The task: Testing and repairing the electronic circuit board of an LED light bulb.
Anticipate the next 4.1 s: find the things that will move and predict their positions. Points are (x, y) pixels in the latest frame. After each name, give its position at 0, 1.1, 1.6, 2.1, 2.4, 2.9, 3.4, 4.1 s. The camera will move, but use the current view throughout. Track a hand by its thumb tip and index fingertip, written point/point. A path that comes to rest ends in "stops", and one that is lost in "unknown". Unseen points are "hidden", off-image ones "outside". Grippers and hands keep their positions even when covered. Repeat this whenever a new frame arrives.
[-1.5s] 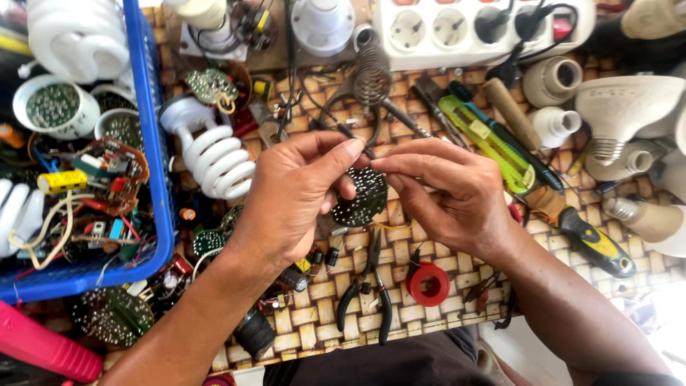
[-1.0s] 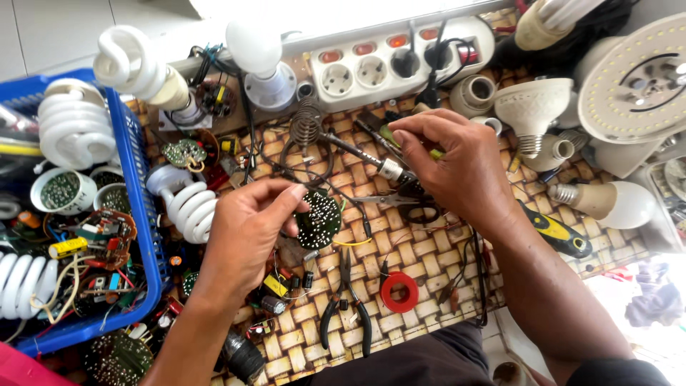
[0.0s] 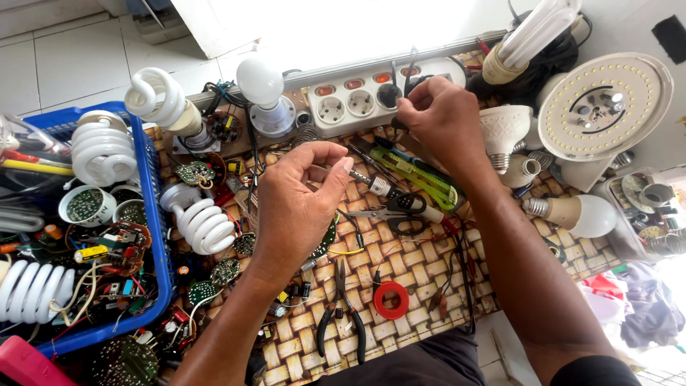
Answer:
black power plug: (402, 116) (361, 97) (357, 98) (359, 101) (359, 102) (353, 104) stops
black test lead with probe tip: (349, 172) hidden hidden hidden hidden hidden (302, 209) (309, 198)
left hand: (347, 162)/(348, 157) (324, 168)/(327, 164) (322, 168)/(325, 165) (320, 166)/(324, 162) (321, 168)/(324, 164) (304, 161)/(305, 153) (280, 182)/(291, 171) (288, 200)/(287, 204)
right hand: (398, 101)/(408, 107) (353, 85)/(364, 87) (355, 88)/(369, 90) (355, 95)/(360, 90) (357, 100)/(364, 98) (354, 88)/(365, 105) stops

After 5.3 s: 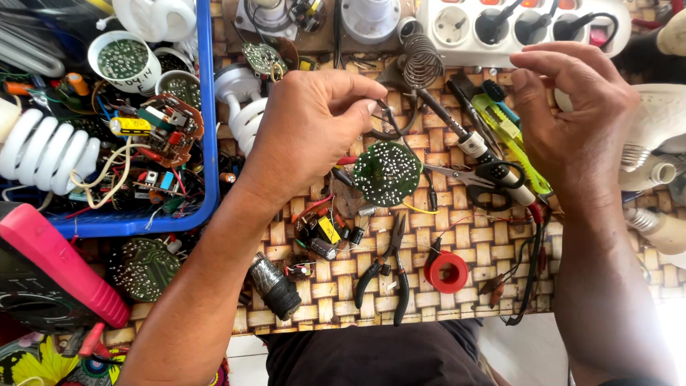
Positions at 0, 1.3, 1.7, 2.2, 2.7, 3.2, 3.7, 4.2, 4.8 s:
black test lead with probe tip: (386, 110) (395, 112) (409, 136) (412, 142) stops
left hand: (374, 105)/(387, 99) (404, 118)/(402, 100) (409, 125)/(408, 115) (412, 127)/(411, 121) (411, 129)/(411, 121) (411, 131)/(412, 128) stops
right hand: (519, 66)/(516, 60) (467, 106)/(469, 106) (471, 109)/(472, 106) (469, 109)/(470, 106) (473, 107)/(473, 107) (473, 106)/(473, 106) (473, 106)/(472, 105) (474, 105)/(473, 105) (472, 101)/(474, 100)

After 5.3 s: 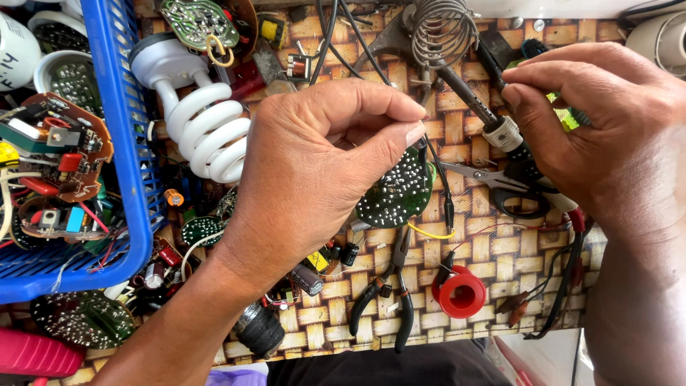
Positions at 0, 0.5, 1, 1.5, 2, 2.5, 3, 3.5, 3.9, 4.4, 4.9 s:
black test lead with probe tip: (422, 148) (420, 148) (402, 156) (403, 151) (406, 150) (410, 146) (424, 148) (433, 148) stops
black alligator clip lead: (449, 211) (449, 211) (449, 211) (449, 211) (449, 211) (458, 212) (469, 181) (464, 175) stops
left hand: (418, 128)/(420, 118) (419, 132)/(419, 125) (401, 138)/(403, 134) (409, 133)/(404, 126) (406, 131)/(404, 124) (409, 127)/(407, 113) (416, 118)/(412, 104) (422, 125)/(420, 106) stops
right hand: (507, 75)/(510, 73) (506, 76)/(509, 74) (512, 75)/(510, 72) (460, 238)/(457, 222) (484, 185)/(468, 182) (463, 211)/(444, 197) (486, 168)/(473, 159) (479, 169)/(471, 154) stops

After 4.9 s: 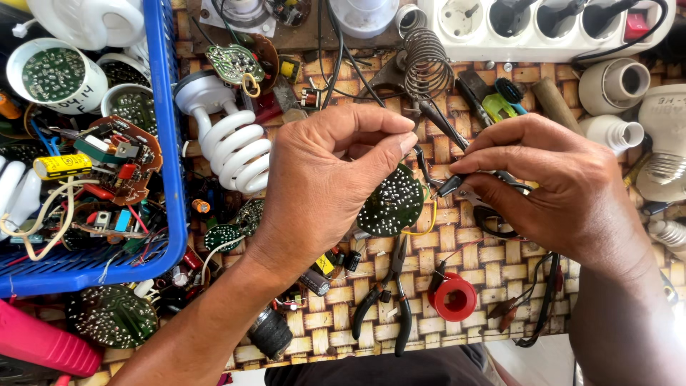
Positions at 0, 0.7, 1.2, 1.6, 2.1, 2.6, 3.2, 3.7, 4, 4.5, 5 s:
black power plug: (510, 17) (510, 17) (510, 17) (510, 17) (510, 17) (510, 17) (512, 13) outside outside (528, 2) (511, 14)
black test lead with probe tip: (421, 161) (423, 162) (422, 162) (422, 159) (420, 157) (413, 128) (437, 112) (442, 83) (437, 81) (438, 80) (430, 107)
black alligator clip lead: (449, 186) (450, 186) (450, 186) (452, 187) (455, 187) (451, 213) stops
left hand: (412, 140)/(411, 128) (413, 142)/(411, 128) (414, 143)/(413, 130) (414, 140)/(412, 128) (411, 141)/(408, 121) (396, 117)/(403, 89) (405, 106)/(411, 88) (417, 72)/(428, 61) (405, 78)/(415, 64) (403, 83)/(414, 68) (396, 97)/(411, 88)
right hand: (462, 182)/(456, 167) (462, 182)/(456, 167) (463, 181)/(457, 166) (467, 182)/(461, 169) (471, 189)/(466, 171) (554, 60)/(550, 50) outside/(525, 7) outside outside outside (510, 5)/(526, 6)

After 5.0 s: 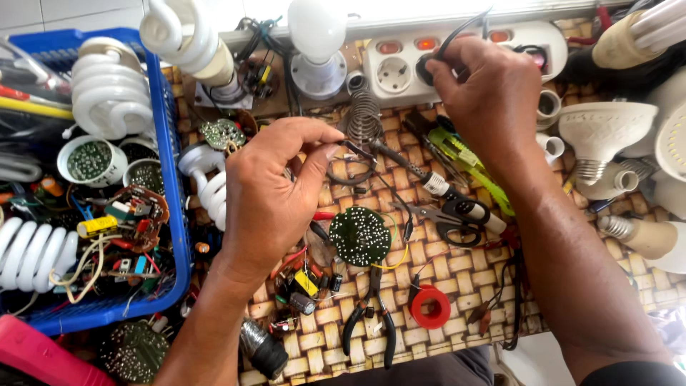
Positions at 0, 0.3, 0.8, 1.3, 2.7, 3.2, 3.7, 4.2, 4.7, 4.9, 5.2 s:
black power plug: (429, 69) (429, 70) (429, 70) (429, 70) (429, 70) (429, 70) (429, 70) (429, 70) (430, 67) (454, 48) (513, 42)
black test lead with probe tip: (357, 150) (355, 156) (357, 167) (369, 192) (373, 190) (371, 191) (371, 192) (375, 173) stops
black alligator clip lead: (408, 229) (408, 229) (407, 230) (409, 200) (407, 200) (407, 199) (407, 201) (410, 216) stops
left hand: (332, 146)/(339, 139) (324, 151)/(336, 146) (335, 157)/(340, 155) (348, 174)/(358, 174) (355, 179)/(355, 179) (349, 181)/(356, 182) (354, 182)/(357, 182) (352, 169)/(359, 164) (350, 167)/(355, 160) stops
right hand: (427, 62)/(438, 62) (454, 84)/(447, 89) (409, 226)/(401, 221) (412, 201)/(408, 187) (411, 200)/(408, 188) (412, 199)/(409, 187) (412, 202)/(409, 190) (453, 132)/(449, 122) (431, 56)/(437, 58) (467, 30)/(470, 34) (548, 0)/outside

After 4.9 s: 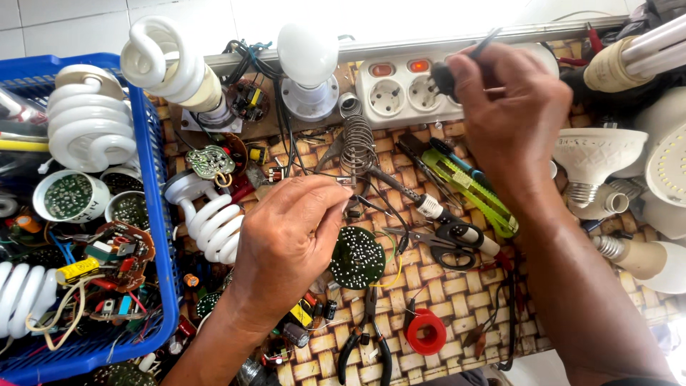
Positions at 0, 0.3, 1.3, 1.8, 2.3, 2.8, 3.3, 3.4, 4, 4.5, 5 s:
black power plug: (446, 78) (505, 76) (500, 79) (456, 56) (437, 62) (434, 79) (423, 93) (423, 92) (423, 96) stops
black test lead with probe tip: (363, 200) (365, 203) (365, 203) (364, 203) (366, 203) (367, 204) (367, 202) (367, 202) (364, 201) (355, 213) (351, 218)
left hand: (343, 200)/(348, 194) (342, 201)/(347, 195) (340, 201)/(347, 195) (339, 201)/(346, 195) (344, 202)/(348, 194) (346, 203)/(351, 195) (347, 201)/(350, 195) (345, 200)/(350, 194) (345, 205)/(348, 197) (331, 216)/(340, 203) (328, 209)/(333, 211)
right hand: (459, 60)/(462, 63) (540, 36)/(529, 23) (508, 49)/(509, 30) (478, 27)/(474, 5) (438, 49)/(459, 56) (423, 70)/(445, 69) (418, 82)/(440, 89) (418, 83)/(440, 89) (414, 90)/(438, 99) (436, 105)/(439, 105) (407, 258)/(392, 240)

